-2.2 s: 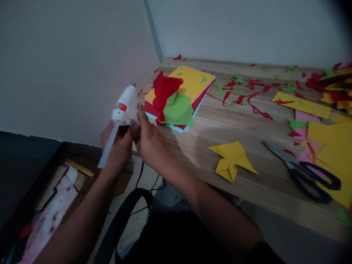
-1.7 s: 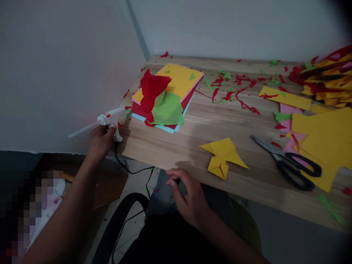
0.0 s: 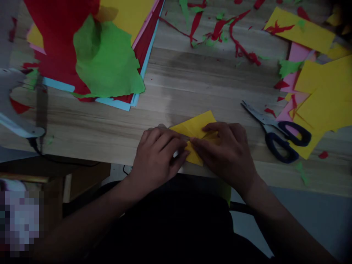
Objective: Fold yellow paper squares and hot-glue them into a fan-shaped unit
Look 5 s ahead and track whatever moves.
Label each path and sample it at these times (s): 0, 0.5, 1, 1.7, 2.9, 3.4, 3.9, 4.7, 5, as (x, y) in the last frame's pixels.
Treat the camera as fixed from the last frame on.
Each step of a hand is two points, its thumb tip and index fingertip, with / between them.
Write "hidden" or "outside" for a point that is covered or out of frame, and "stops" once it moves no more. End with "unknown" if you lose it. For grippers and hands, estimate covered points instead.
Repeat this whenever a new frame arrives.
folded yellow paper piece: (194, 135) (199, 138) (198, 122) (204, 109) (202, 97) (202, 98) (211, 89) (215, 84) (202, 113)
left hand: (185, 152)/(187, 145) (187, 149)/(186, 141) (197, 124)/(195, 109) (186, 109)/(185, 93) (192, 115)/(191, 100) (190, 113)/(190, 99) (192, 114)/(192, 100) (196, 113)/(196, 99) (204, 119)/(204, 104)
right hand: (197, 147)/(193, 141) (218, 131)/(221, 122) (211, 120)/(207, 108) (212, 114)/(210, 101) (205, 125)/(203, 113) (206, 126)/(204, 112) (206, 127)/(204, 114) (205, 127)/(204, 114) (211, 127)/(214, 112)

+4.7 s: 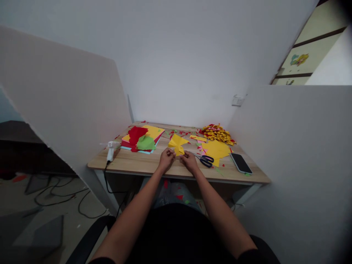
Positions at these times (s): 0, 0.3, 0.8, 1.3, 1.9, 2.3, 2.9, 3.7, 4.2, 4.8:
folded yellow paper piece: (178, 144) (176, 152) (176, 154) (180, 158) (179, 161) (178, 163) (177, 162) (180, 153) (177, 153) (181, 154)
left hand: (174, 150)/(174, 149) (177, 152)/(177, 150) (166, 147)/(166, 145) unknown
right hand: (178, 155)/(178, 154) (179, 154)/(180, 151) (183, 151)/(184, 147) (187, 150)/(188, 147) (184, 151)/(184, 149) (181, 153)/(182, 151) (183, 152)/(183, 150) stops

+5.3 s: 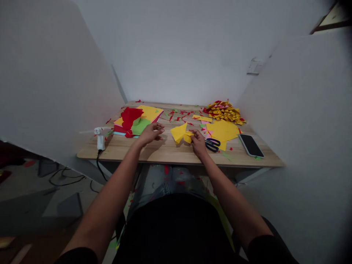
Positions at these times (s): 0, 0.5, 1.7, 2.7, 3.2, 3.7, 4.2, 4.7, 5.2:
folded yellow paper piece: (181, 133) (179, 136) (179, 146) (181, 152) (182, 147) (184, 155) (181, 154) (180, 150) (186, 135)
left hand: (163, 128)/(161, 128) (182, 126)/(184, 117) (173, 129)/(173, 126) (176, 130)/(174, 121) (180, 136)/(178, 124) (178, 133)/(175, 120) (180, 133)/(182, 132) (186, 147)/(179, 119) (177, 138)/(174, 121)
right hand: (189, 132)/(188, 130) (184, 133)/(185, 127) (185, 129)/(187, 122) (188, 135)/(191, 116) (190, 132)/(191, 120) (189, 128)/(190, 120) (182, 133)/(184, 130) (187, 128)/(191, 125) (197, 122)/(201, 123)

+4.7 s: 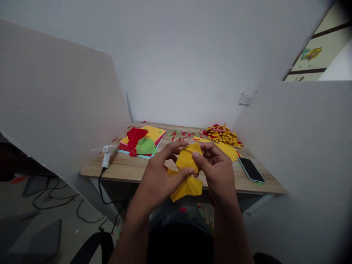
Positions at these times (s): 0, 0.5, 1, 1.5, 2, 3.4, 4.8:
folded yellow paper piece: (187, 171) (191, 157) (187, 158) (189, 158) (191, 161) (181, 166) (175, 151)
left hand: (191, 168)/(186, 144) (183, 160)/(182, 145) (182, 154)/(181, 149) (181, 154)/(178, 149) (181, 156)/(183, 149) (186, 158)/(182, 152) (183, 148)/(188, 147)
right hand: (193, 152)/(196, 150) (201, 148)/(204, 148) (187, 151)/(187, 153) (189, 150)/(190, 153) (186, 154)/(186, 155) (186, 159)/(184, 155) (189, 156)/(186, 155)

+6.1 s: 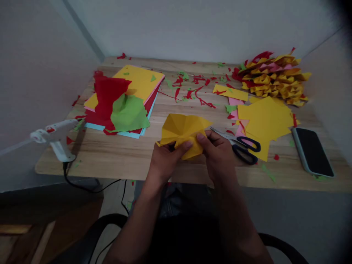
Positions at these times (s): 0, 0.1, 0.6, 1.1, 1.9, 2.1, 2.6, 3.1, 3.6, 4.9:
folded yellow paper piece: (184, 134) (184, 132) (194, 127) (194, 130) (194, 131) (193, 131) (194, 133) (194, 134) (192, 131) (196, 128)
left hand: (196, 142)/(190, 139) (195, 140)/(190, 136) (185, 133)/(181, 133) (181, 137)/(184, 134) (180, 137)/(180, 140) (179, 135)/(179, 140) (181, 142)/(184, 141) (179, 138)/(179, 142) (183, 134)/(182, 139) (184, 138)/(184, 135)
right hand: (197, 135)/(196, 140) (199, 132)/(197, 141) (190, 134)/(191, 134) (189, 135)/(189, 140) (185, 140)/(184, 143) (185, 140)/(186, 144) (187, 141)/(186, 142) (185, 142)/(184, 143) (185, 141)/(187, 149) (187, 138)/(186, 138)

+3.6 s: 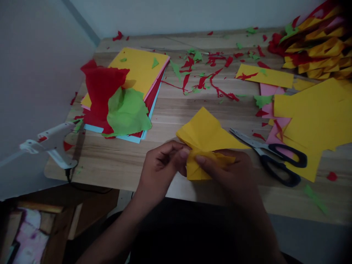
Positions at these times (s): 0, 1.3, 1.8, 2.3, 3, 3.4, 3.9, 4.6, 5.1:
folded yellow paper piece: (205, 144) (211, 138) (224, 134) (220, 138) (191, 129) (205, 158) (198, 162) (209, 158) (218, 161)
left hand: (191, 151)/(191, 156) (194, 151)/(194, 148) (199, 149)/(199, 152) (189, 139)/(186, 147) (188, 142)/(186, 140) (192, 163)/(191, 153) (193, 158)/(189, 149) (201, 160)/(200, 158) (200, 158)/(205, 159)
right hand: (195, 158)/(197, 166) (197, 151)/(196, 152) (211, 148)/(204, 145) unknown

